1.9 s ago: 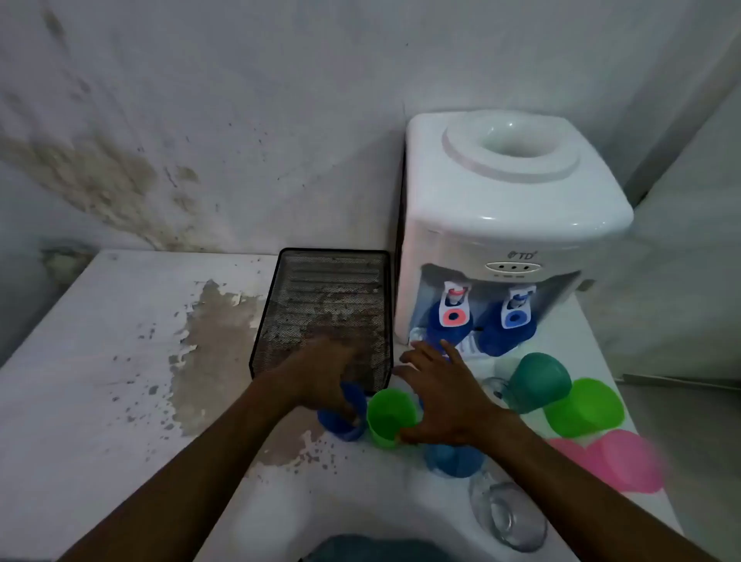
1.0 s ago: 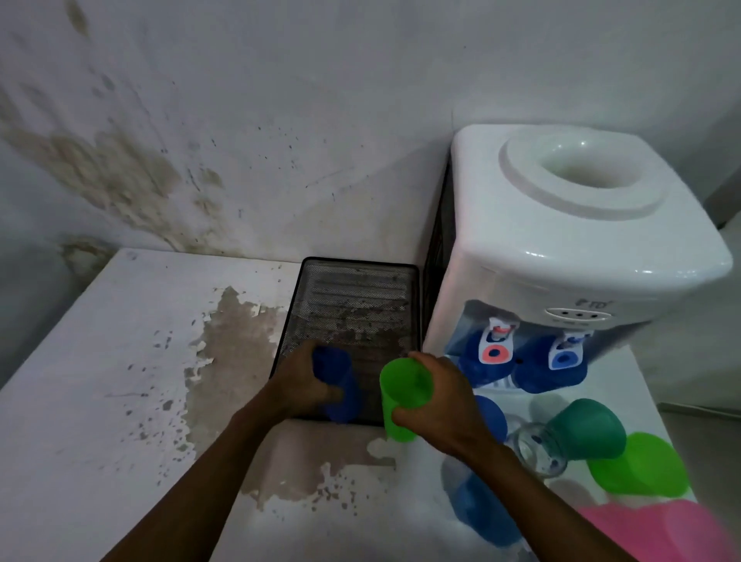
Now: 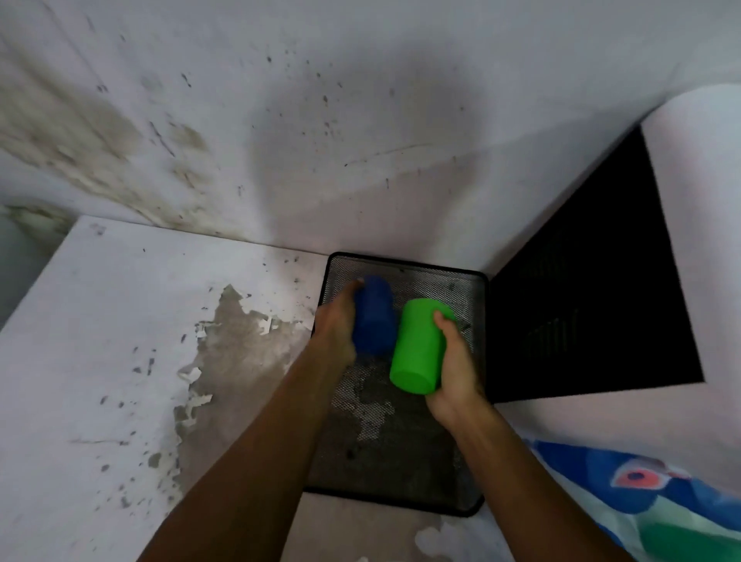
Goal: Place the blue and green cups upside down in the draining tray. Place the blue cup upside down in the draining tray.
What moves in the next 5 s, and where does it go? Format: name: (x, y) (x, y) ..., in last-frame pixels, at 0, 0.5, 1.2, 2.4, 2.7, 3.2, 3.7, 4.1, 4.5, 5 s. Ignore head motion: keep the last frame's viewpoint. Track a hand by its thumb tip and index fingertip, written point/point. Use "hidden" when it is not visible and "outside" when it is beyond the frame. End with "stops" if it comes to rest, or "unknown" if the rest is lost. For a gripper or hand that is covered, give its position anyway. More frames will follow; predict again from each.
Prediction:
dark blue plastic cup: (374, 316) (356, 278) stops
green plastic cup: (420, 345) (417, 302) (411, 286) stops
steel-blue plastic cup: outside outside outside outside outside outside (486, 503) (452, 365) (457, 302) (463, 290)
blue plastic cup: hidden hidden hidden outside (567, 530) (549, 533) (396, 410) (354, 373) (362, 357) (373, 364)
left hand: (365, 279)/(370, 300) (349, 280)/(367, 292) (351, 262)/(366, 285) outside/(549, 497) outside/(574, 500) outside/(554, 511) (425, 393)/(395, 382) (365, 342)/(351, 345) (369, 327)/(359, 331) (392, 370)/(374, 356)
right hand: (428, 317)/(412, 320) (423, 280)/(386, 302) (421, 275)/(393, 304) outside outside outside (515, 483)/(508, 476) (474, 348)/(446, 350) (475, 288)/(445, 291) (470, 325)/(433, 332)

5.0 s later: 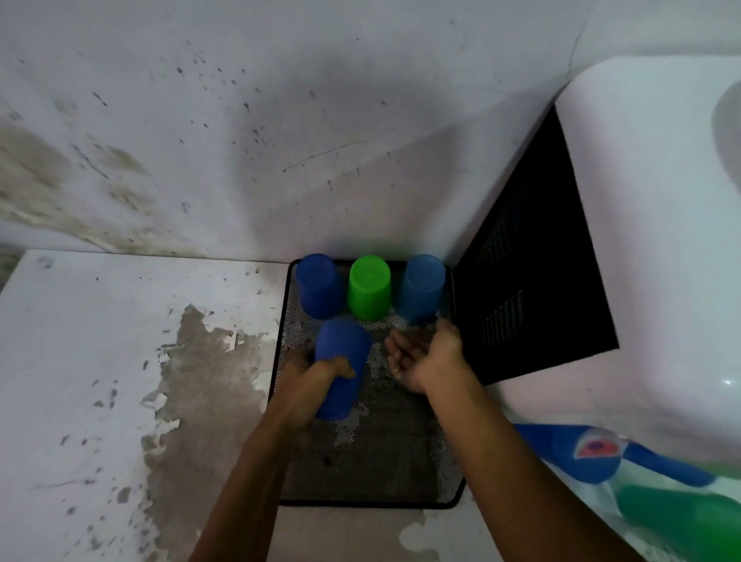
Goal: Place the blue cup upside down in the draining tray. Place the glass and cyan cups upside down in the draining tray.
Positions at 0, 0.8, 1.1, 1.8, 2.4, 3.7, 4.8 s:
blue plastic cup: (340, 369) (429, 327) (426, 335) (424, 345) stops
small clear glass mug: outside outside outside outside outside (412, 481) (376, 343)
teal plastic cup: (683, 520) (683, 520) (683, 520) (683, 520) (683, 520) (537, 551) (453, 495)
left hand: (355, 372)/(341, 360) (450, 361)/(413, 323) (441, 369)/(415, 333) (494, 504)/(496, 497) outside/(646, 523) (397, 445)/(432, 458) (368, 305)/(376, 344)
right hand: (435, 317)/(399, 328) (448, 469)/(459, 454) (468, 489)/(478, 470) outside/(584, 552) outside outside/(578, 507) (439, 522)/(461, 442)

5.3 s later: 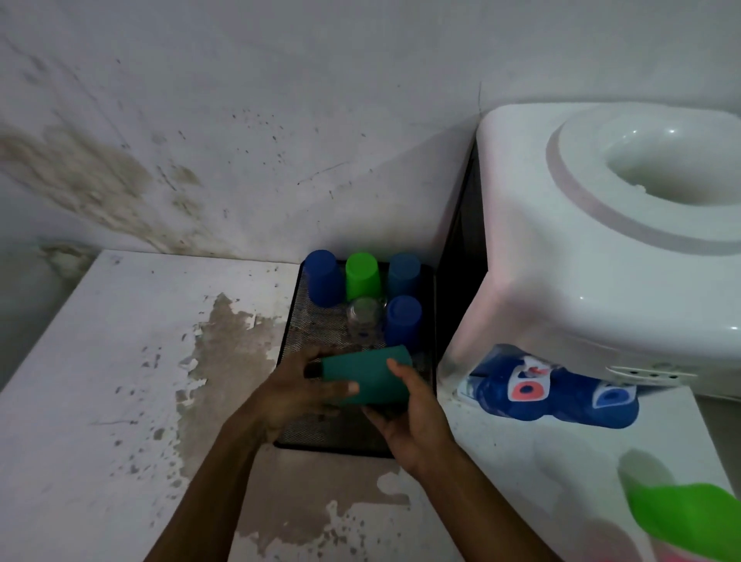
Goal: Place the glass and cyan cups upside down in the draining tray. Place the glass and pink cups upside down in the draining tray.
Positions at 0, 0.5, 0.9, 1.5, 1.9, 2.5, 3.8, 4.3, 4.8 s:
teal plastic cup: (366, 377) (322, 315) stops
clear glass mug: outside outside outside outside outside outside (330, 387) (310, 362) (309, 357)
pink plastic cup: outside outside outside outside outside outside (427, 457) (392, 418) (387, 396)
left hand: (357, 392)/(344, 359) (333, 333)/(306, 295) (333, 329)/(302, 294) (417, 417)/(410, 398) outside/(631, 527) outside (314, 368)/(329, 371) (299, 345)/(329, 358) (282, 354)/(327, 376)
right hand: (385, 364)/(383, 361) (395, 422)/(403, 408) (406, 433)/(411, 426) (456, 443)/(467, 424) (646, 561)/(653, 527) outside (413, 495)/(433, 426) (379, 449)/(401, 376) (368, 419)/(398, 350)

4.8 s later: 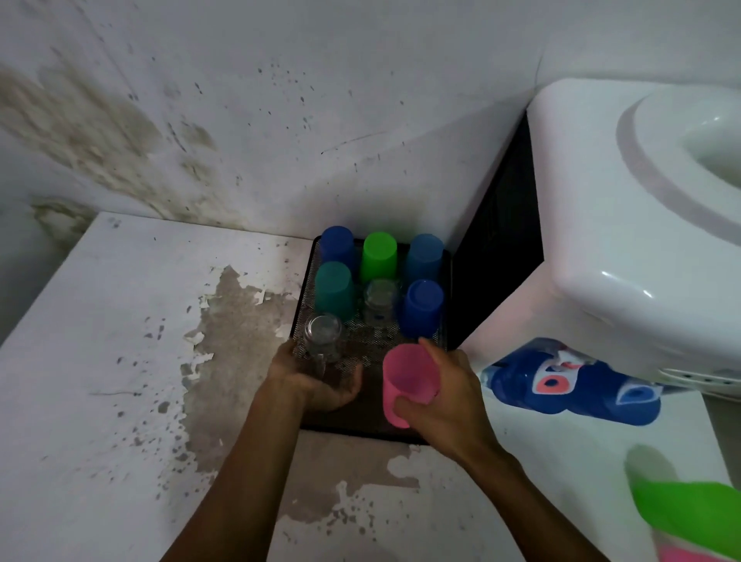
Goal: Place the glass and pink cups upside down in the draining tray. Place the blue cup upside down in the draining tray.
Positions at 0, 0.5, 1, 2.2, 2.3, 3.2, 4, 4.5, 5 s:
pink plastic cup: (409, 382) (390, 368) (381, 346) (375, 340) stops
blue plastic cup: (533, 380) (533, 380) (533, 380) (533, 380) (533, 380) (530, 386) (520, 433) (390, 425) (346, 412)
blue plastic cup: (617, 396) (617, 396) (617, 396) (617, 396) (617, 396) (617, 396) (606, 447) (475, 446) (409, 358)
left hand: (296, 333)/(340, 357) (341, 345)/(297, 315) (342, 348)/(327, 307) (354, 352)/(325, 314) (351, 357)/(321, 307) (555, 434)/(505, 364) (575, 451)/(515, 403) (409, 425)/(382, 391) (351, 419)/(338, 385)
right hand: (388, 404)/(420, 335) (397, 344)/(383, 365) (390, 328)/(373, 354) (399, 344)/(381, 362) (397, 356)/(385, 375) (585, 427)/(647, 422) (589, 442)/(633, 433) (456, 467)/(499, 422) (400, 381)/(419, 335)

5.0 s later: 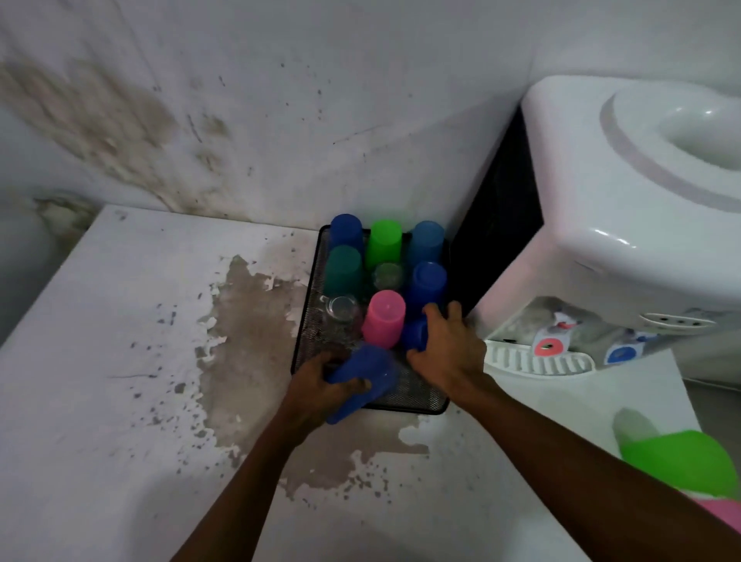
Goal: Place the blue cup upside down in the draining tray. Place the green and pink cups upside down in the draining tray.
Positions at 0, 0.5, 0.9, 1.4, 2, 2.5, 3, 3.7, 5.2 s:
blue plastic cup: (362, 380) (370, 366) (413, 372) (430, 373) stops
green plastic cup: (681, 462) (681, 462) (681, 462) (681, 462) (681, 462) (670, 454) (613, 453) (362, 398) (327, 360)
pink plastic cup: (720, 512) (720, 512) (720, 512) (720, 512) (720, 512) (683, 513) (664, 521) (458, 459) (375, 367)
left hand: (372, 381)/(353, 357) (378, 380)/(347, 344) (434, 397)/(392, 325) (455, 402)/(409, 330) (632, 462)/(642, 405) (693, 503)/(702, 419) (682, 490)/(647, 414) (362, 379)/(382, 376) (307, 342)/(337, 366)
right hand: (411, 352)/(427, 310) (423, 350)/(436, 291) (445, 397)/(476, 351) (502, 436)/(528, 402) (648, 490)/(670, 467) (704, 542)/outside (709, 540)/outside (473, 440)/(470, 438) (394, 356)/(343, 384)

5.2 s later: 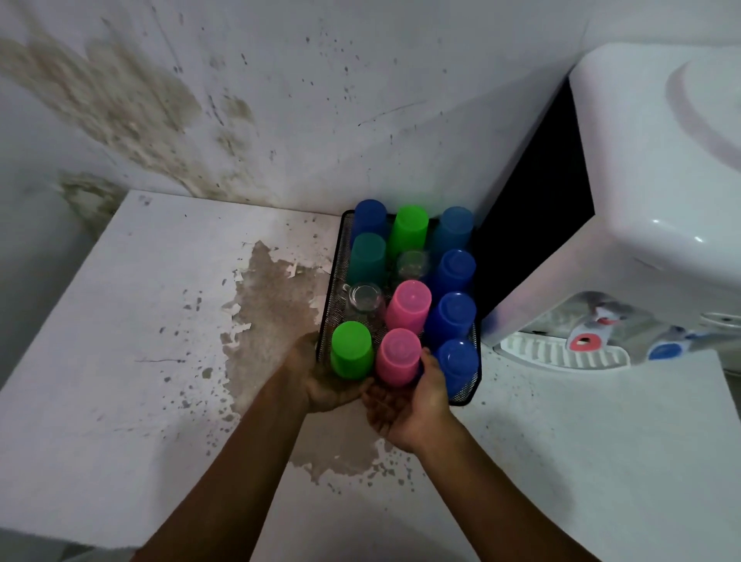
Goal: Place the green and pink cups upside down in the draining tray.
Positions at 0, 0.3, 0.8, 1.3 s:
left hand: (332, 332)/(363, 357) (345, 340)/(322, 341) (365, 366)/(352, 313) (386, 373)/(353, 298)
right hand: (421, 348)/(368, 376) (382, 386)/(391, 381) (401, 354)/(406, 335) (397, 374)/(418, 323)

